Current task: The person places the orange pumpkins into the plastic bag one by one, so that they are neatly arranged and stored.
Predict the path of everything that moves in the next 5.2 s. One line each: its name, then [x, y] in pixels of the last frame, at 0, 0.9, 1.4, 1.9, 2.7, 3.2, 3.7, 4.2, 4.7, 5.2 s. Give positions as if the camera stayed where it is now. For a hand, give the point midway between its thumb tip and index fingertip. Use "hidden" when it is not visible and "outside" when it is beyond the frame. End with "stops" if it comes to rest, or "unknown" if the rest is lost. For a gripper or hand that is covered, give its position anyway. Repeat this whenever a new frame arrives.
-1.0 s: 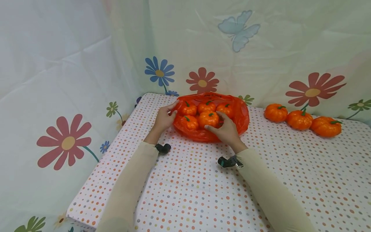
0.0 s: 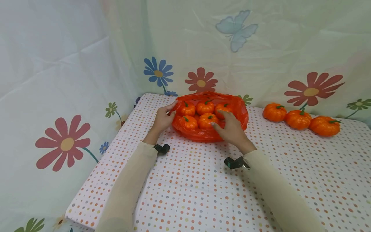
small orange pumpkin: [275, 112] [275, 112] [274, 110] [273, 109] [249, 94] [218, 108] [227, 115] [230, 118] [229, 122] [229, 122]
right hand: [224, 117] [289, 108] [285, 110] [284, 108] [258, 93] [228, 107] [238, 113] [241, 118] [240, 122] [240, 119]

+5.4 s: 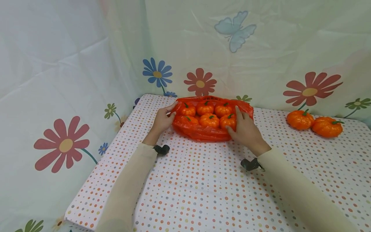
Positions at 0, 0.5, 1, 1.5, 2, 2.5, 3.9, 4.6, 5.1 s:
small orange pumpkin: [300, 120] [300, 120] [300, 120] [300, 118] [300, 118] [297, 115] [234, 97] [203, 107] [200, 108]
right hand: [240, 117] [267, 104] [312, 111] [310, 118] [311, 119] [307, 115] [244, 96] [211, 107] [209, 107]

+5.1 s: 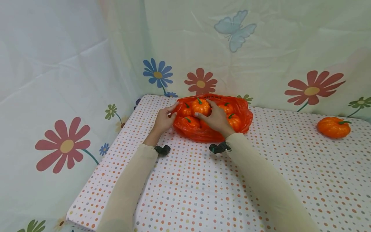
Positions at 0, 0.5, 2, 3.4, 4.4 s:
wide orange pumpkin: [334, 128] [334, 128] [334, 128] hidden [303, 117]
right hand: [210, 107] [208, 107] [355, 119] unknown

